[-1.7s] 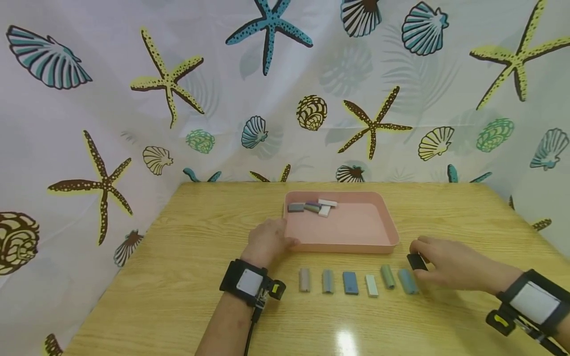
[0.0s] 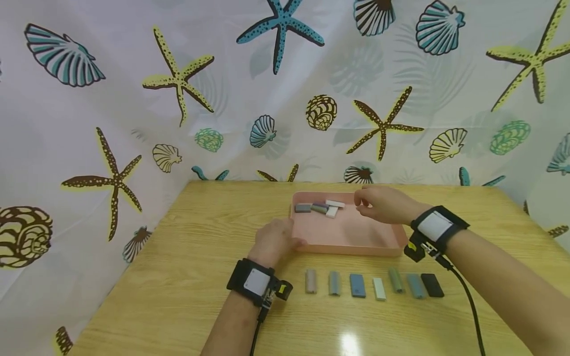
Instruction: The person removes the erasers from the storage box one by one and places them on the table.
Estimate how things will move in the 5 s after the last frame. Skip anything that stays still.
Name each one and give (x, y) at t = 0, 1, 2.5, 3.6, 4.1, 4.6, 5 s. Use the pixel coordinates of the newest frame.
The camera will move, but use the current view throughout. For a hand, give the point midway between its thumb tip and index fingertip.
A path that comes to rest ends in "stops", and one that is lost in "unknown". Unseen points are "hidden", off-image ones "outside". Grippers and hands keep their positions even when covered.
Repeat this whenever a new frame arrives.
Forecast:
purple and green striped eraser: (320, 208) (320, 208) (324, 204) (321, 262) (316, 304) (316, 313) (316, 319)
right hand: (355, 207) (321, 205) (321, 202) (319, 263) (313, 304) (312, 311) (310, 275)

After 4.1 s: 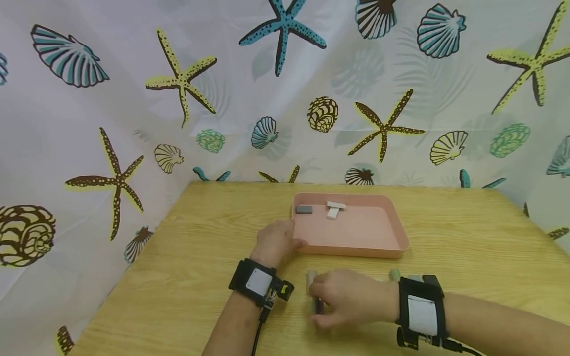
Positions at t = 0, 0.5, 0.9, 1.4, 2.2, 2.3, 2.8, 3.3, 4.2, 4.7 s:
purple and green striped eraser: (317, 305) (317, 314) (317, 320) stops
long white eraser: (336, 205) (336, 205) (336, 205) (336, 205) (332, 205) (332, 205) (333, 210) (334, 211) (328, 221) (336, 251)
right hand: (314, 305) (313, 312) (312, 276) (333, 219) (326, 208) (325, 208) (324, 209) (329, 214) (335, 233) (344, 269)

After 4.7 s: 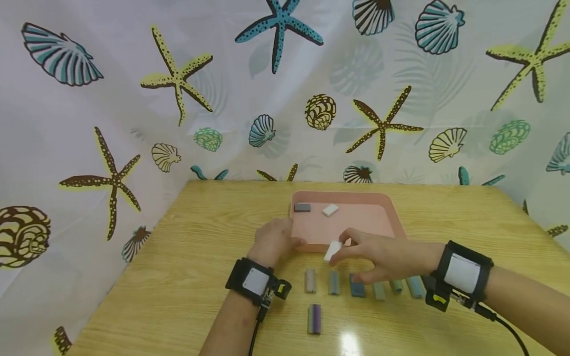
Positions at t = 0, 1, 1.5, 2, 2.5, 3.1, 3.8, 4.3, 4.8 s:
long white eraser: (333, 250) (338, 315) stops
short white eraser: (330, 210) (330, 210) (330, 210) (330, 210) (330, 210) (328, 208) (327, 210) (332, 212) (336, 220)
right hand: (341, 268) (357, 332) (349, 321) (337, 233) (334, 209) (333, 207) (325, 211) (329, 214) (331, 223)

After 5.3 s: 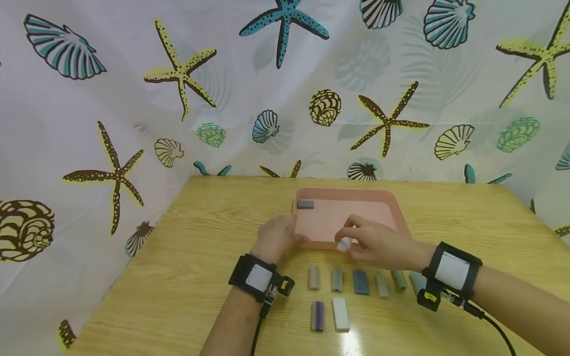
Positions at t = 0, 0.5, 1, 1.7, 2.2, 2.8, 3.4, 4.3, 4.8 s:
short white eraser: (344, 244) (357, 280) (367, 316) stops
dark gray eraser: (305, 204) (305, 204) (305, 204) (305, 204) (305, 204) (305, 204) (302, 204) (307, 208) (319, 210)
right hand: (341, 242) (351, 278) (365, 316) (348, 280) (330, 217) (314, 194) (303, 202) (308, 211) (314, 209)

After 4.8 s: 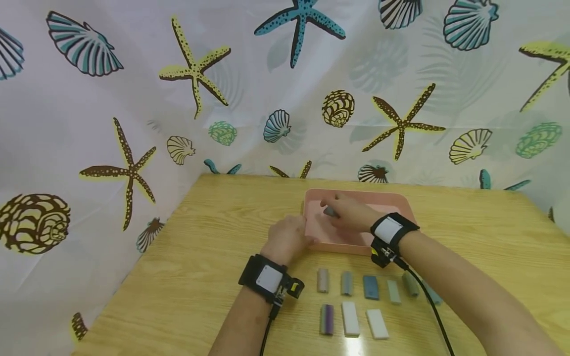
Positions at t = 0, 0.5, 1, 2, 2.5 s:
dark gray eraser: (330, 212) (336, 216) (349, 228) (385, 275) (404, 312)
right hand: (325, 211) (333, 220) (344, 232) (377, 277) (393, 311)

